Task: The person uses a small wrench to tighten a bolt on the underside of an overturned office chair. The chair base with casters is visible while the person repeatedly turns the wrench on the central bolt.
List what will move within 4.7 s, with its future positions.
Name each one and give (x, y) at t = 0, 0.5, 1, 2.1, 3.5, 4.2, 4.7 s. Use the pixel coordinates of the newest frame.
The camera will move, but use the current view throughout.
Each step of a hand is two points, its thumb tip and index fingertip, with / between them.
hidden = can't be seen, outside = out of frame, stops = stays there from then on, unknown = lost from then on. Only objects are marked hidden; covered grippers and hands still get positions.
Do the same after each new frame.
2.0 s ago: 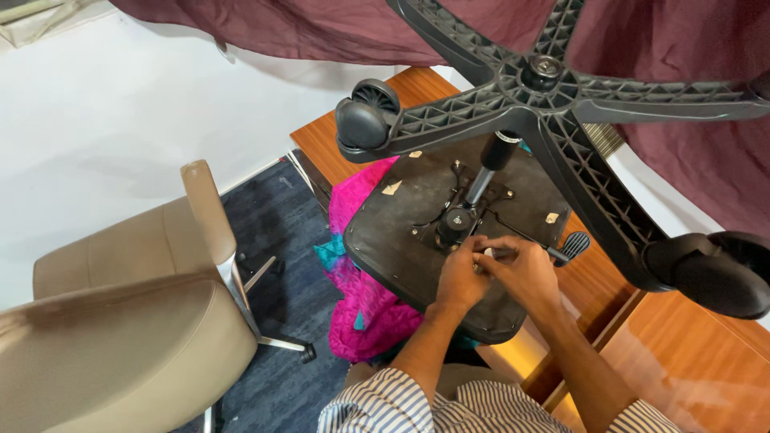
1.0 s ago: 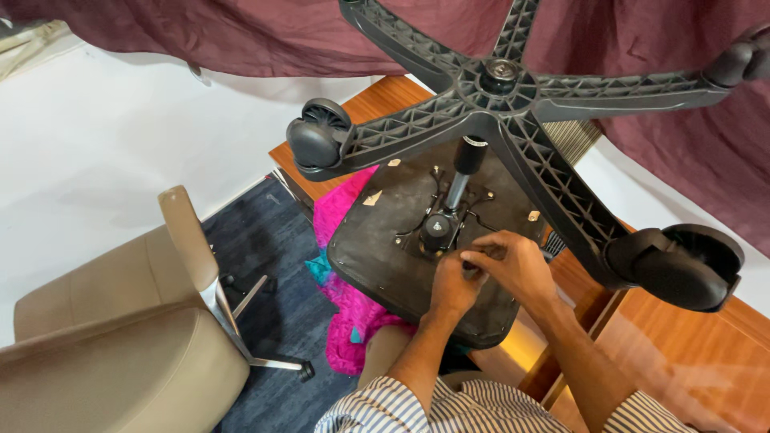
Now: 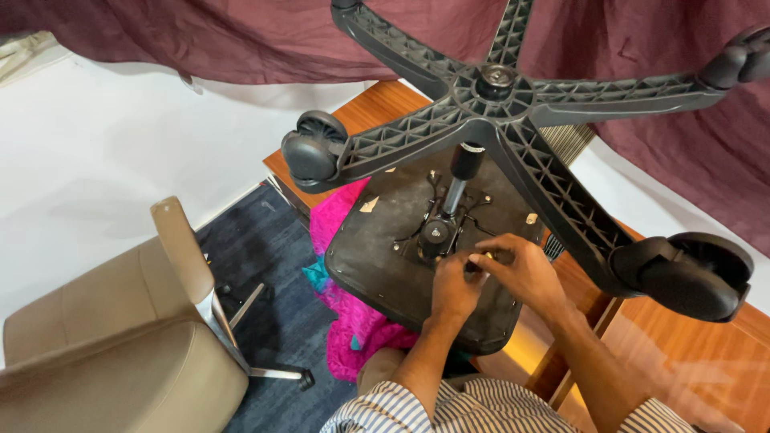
small dark-handled wrench: (479, 262) (483, 260) (484, 263) (481, 267) (480, 278) (482, 268) (483, 264)
black office chair with five-caster base: (464, 165) (464, 165) (464, 165) (463, 168) (481, 164) stops
right hand: (476, 261)/(482, 247) (474, 264)/(478, 243) (479, 268)/(479, 251) (535, 239)/(590, 198) (485, 280)/(472, 265) (478, 261)/(488, 250) (476, 259)/(503, 262)

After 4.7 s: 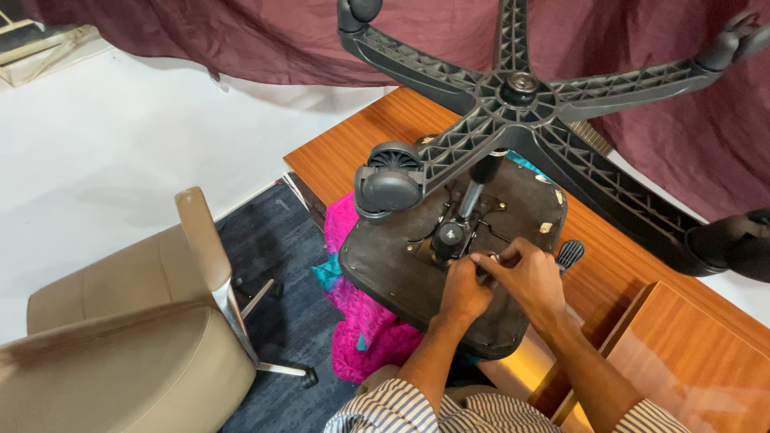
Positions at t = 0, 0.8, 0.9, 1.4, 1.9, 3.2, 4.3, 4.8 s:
right hand: (480, 261)/(507, 265) (493, 263)/(488, 248) (496, 257)/(491, 243) (487, 248)/(513, 260) (490, 262)/(512, 257) (496, 268)/(505, 261) (496, 273)/(497, 261) (488, 278)/(495, 263)

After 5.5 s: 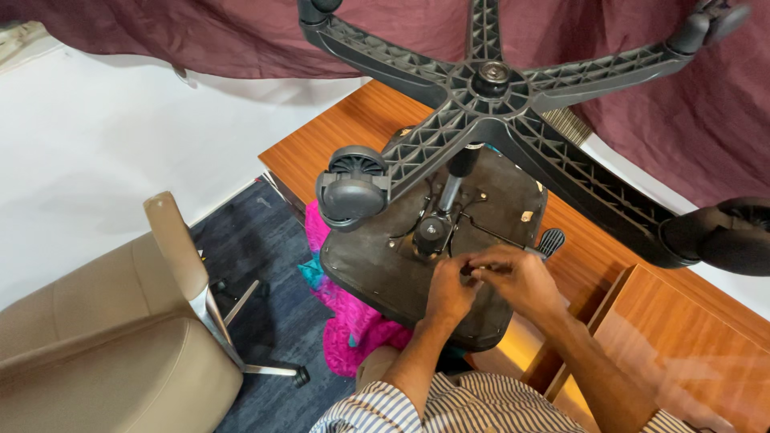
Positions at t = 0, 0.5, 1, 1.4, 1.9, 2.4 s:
small dark-handled wrench: (472, 272) (474, 265) (478, 270) (483, 266) (484, 270) (485, 262)
left hand: (480, 278)/(475, 259) (482, 274)/(477, 253) (486, 276)/(484, 256) (490, 279)/(486, 257) (489, 276)/(486, 248) (489, 272)/(482, 255)
right hand: (473, 273)/(469, 260) (476, 263)/(486, 254) (482, 272)/(469, 258) (483, 273)/(473, 256) (480, 275)/(472, 258) (484, 268)/(486, 248)

